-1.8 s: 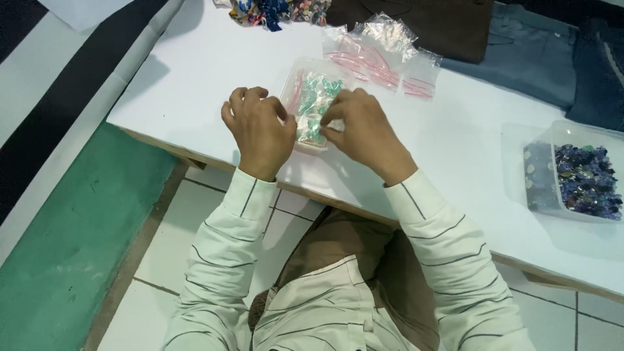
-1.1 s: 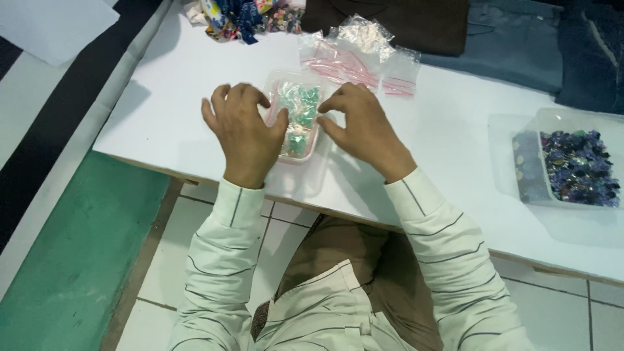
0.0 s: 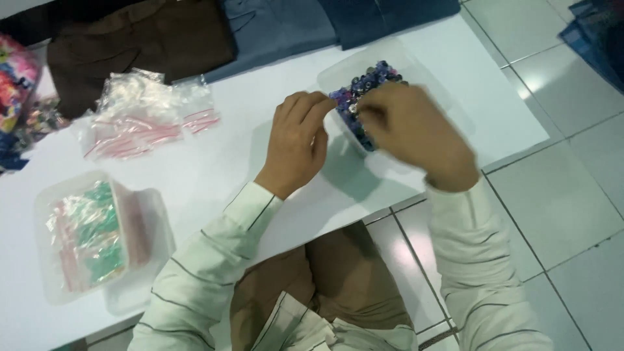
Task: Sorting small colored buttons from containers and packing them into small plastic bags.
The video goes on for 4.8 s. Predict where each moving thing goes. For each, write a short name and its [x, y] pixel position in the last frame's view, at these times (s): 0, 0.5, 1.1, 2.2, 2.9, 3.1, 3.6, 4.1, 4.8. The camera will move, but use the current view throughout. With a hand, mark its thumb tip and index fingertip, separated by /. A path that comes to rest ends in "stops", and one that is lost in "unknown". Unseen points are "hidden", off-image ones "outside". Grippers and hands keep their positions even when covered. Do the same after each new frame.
small teal button: hidden hidden hidden [375, 78] [346, 89] [343, 90] [343, 90] [318, 98] [240, 139]
small teal button: hidden hidden hidden hidden hidden hidden [368, 80] [319, 97] [242, 140]
left hand: [314, 121]/[336, 104] [336, 105]/[352, 84] [331, 108]/[343, 88] [332, 108]/[341, 90] [346, 91]/[345, 82] [342, 92]/[338, 86] [340, 95]/[344, 84] [314, 106]/[315, 98] [229, 146]/[232, 142]
right hand: [362, 119]/[357, 110] [369, 94]/[365, 88] [371, 102]/[366, 96] [377, 83]/[376, 72] [368, 96]/[365, 81] [386, 102]/[386, 86] [370, 85]/[368, 79] [319, 102]/[307, 91] [245, 142]/[236, 136]

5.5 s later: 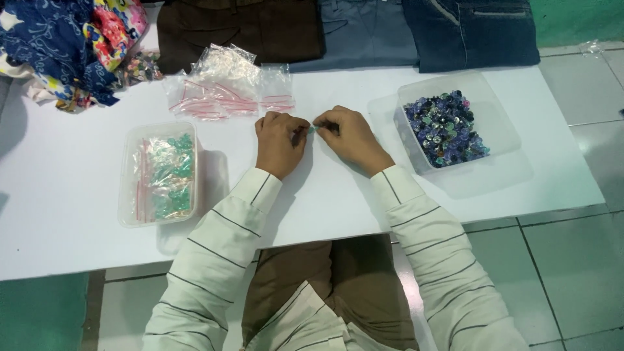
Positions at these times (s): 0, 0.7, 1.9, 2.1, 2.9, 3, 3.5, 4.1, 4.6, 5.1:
small teal button: hidden hidden hidden hidden [487, 92] [488, 93] [473, 97] [458, 101] [359, 98] [315, 134]
small teal button: hidden hidden hidden hidden hidden hidden hidden [463, 104] [361, 103] [320, 135]
left hand: [302, 134]/[306, 128] [311, 129]/[313, 116] [439, 118]/[451, 110] [435, 115]/[454, 104] [476, 107]/[486, 101] [479, 108]/[485, 98] [454, 119]/[455, 114] [449, 111]/[452, 106] [355, 104]/[364, 88] [312, 140]/[312, 132]
right hand: [320, 130]/[315, 123] [328, 133]/[323, 121] [495, 129]/[481, 119] [485, 111]/[479, 103] [486, 95]/[488, 96] [489, 98]/[487, 97] [483, 126]/[471, 123] [470, 108]/[465, 99] [365, 106]/[358, 96] [326, 136]/[321, 131]

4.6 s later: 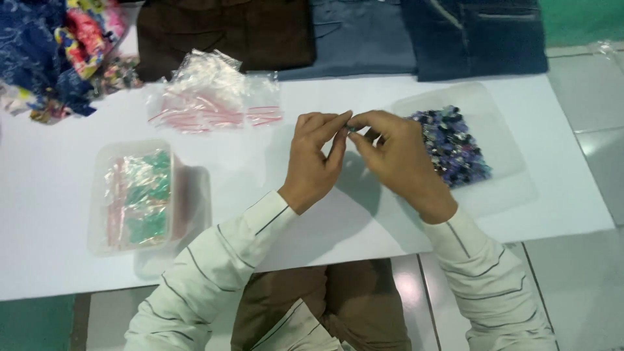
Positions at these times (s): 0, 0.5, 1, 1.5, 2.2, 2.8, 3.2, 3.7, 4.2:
small teal button: [347, 127] [304, 158] stops
small teal button: [351, 129] [310, 157] stops
left hand: [343, 132]/[353, 115] [299, 162]/[299, 154] [300, 164]/[297, 156] [332, 158]/[343, 150] [438, 167]/[445, 165] [429, 151]/[455, 143] [423, 151]/[452, 140] [425, 152]/[451, 138] [430, 154]/[449, 139]
right hand: [354, 135]/[346, 125] [314, 160]/[308, 155] [311, 162]/[305, 153] [346, 169]/[341, 157] [481, 161]/[463, 154] [465, 172]/[456, 161] [480, 153]/[476, 144] [472, 137]/[465, 127] [466, 140]/[461, 134]

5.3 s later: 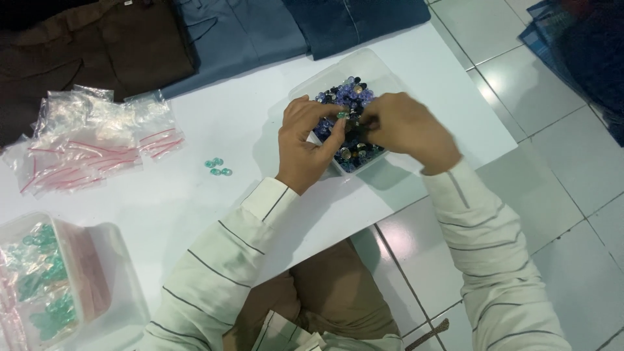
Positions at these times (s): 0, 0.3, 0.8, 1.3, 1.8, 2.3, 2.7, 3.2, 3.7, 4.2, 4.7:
small teal button: [342, 115] [342, 114] [334, 107] [332, 110] [286, 130] [221, 190] [219, 187] [215, 185] [217, 183] stops
small teal button: hidden hidden hidden hidden [291, 124] [250, 160] [223, 184] [223, 183] [224, 180] stops
left hand: [344, 120]/[343, 108] [342, 120]/[343, 108] [335, 112]/[335, 104] [332, 117]/[333, 107] [284, 139]/[281, 131] [217, 198]/[213, 194] [213, 196]/[211, 193] [211, 195]/[205, 190] [236, 194]/[240, 185] [333, 140]/[341, 141] [334, 132]/[341, 134]
right hand: [366, 132]/[363, 127] [362, 116]/[358, 106] [361, 121]/[348, 111] [351, 109]/[344, 95] [289, 137]/[280, 128] [229, 192]/[222, 185] [216, 193]/[210, 188] [224, 189]/[218, 178] [258, 207]/[249, 192] [365, 142]/[386, 167] [364, 103]/[353, 105]

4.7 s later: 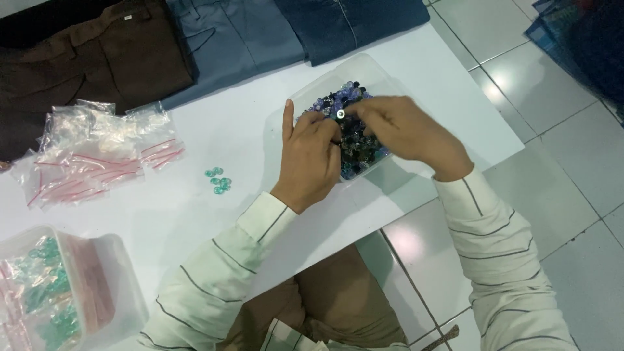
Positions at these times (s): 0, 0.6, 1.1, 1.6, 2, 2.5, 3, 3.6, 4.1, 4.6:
small teal button: hidden hidden hidden hidden [327, 128] [321, 132] [321, 130] [314, 128] [232, 189] [218, 212]
small teal button: hidden hidden hidden hidden hidden hidden hidden [325, 105] [223, 184] [218, 214]
left hand: [332, 140]/[339, 141] [309, 137]/[322, 122] [310, 138]/[319, 125] [309, 138]/[317, 132] [325, 137]/[325, 118] [322, 136]/[325, 125] [322, 136]/[323, 125] [315, 132]/[314, 123] [234, 190]/[226, 186] [221, 217]/[215, 209]
right hand: [360, 110]/[350, 112] [354, 127]/[346, 115] [337, 128]/[333, 115] [352, 121]/[349, 113] [329, 130]/[325, 105] [361, 122]/[378, 117] [378, 125]/[381, 121] [324, 112]/[325, 108] [218, 177]/[215, 175] [223, 213]/[225, 208]

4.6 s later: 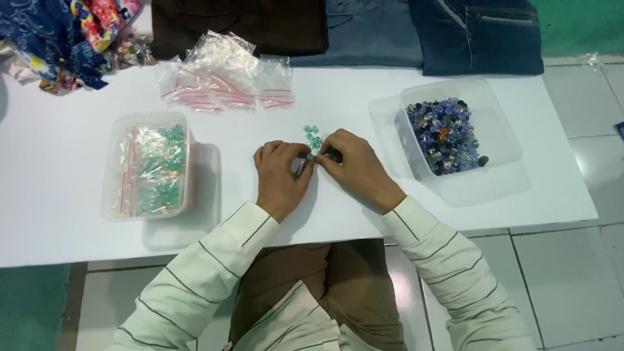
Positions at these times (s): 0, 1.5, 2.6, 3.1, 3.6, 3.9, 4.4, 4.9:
small clear zip bag with red seal: [276, 84] [276, 84] [276, 84] [276, 84] [281, 82] [283, 86] [312, 88] [324, 92]
left hand: [310, 163]/[309, 154] [312, 158]/[305, 147] [309, 155]/[307, 135] [302, 143]/[305, 128] [273, 101]/[277, 88] [277, 96]/[282, 89] [319, 107]/[321, 105] [324, 112]/[326, 106]
right hand: [320, 157]/[324, 154] [315, 160]/[320, 145] [311, 156]/[311, 130] [319, 155]/[313, 128] [331, 116]/[328, 106] [332, 114]/[330, 110] [325, 104]/[321, 97] [335, 99]/[327, 101]

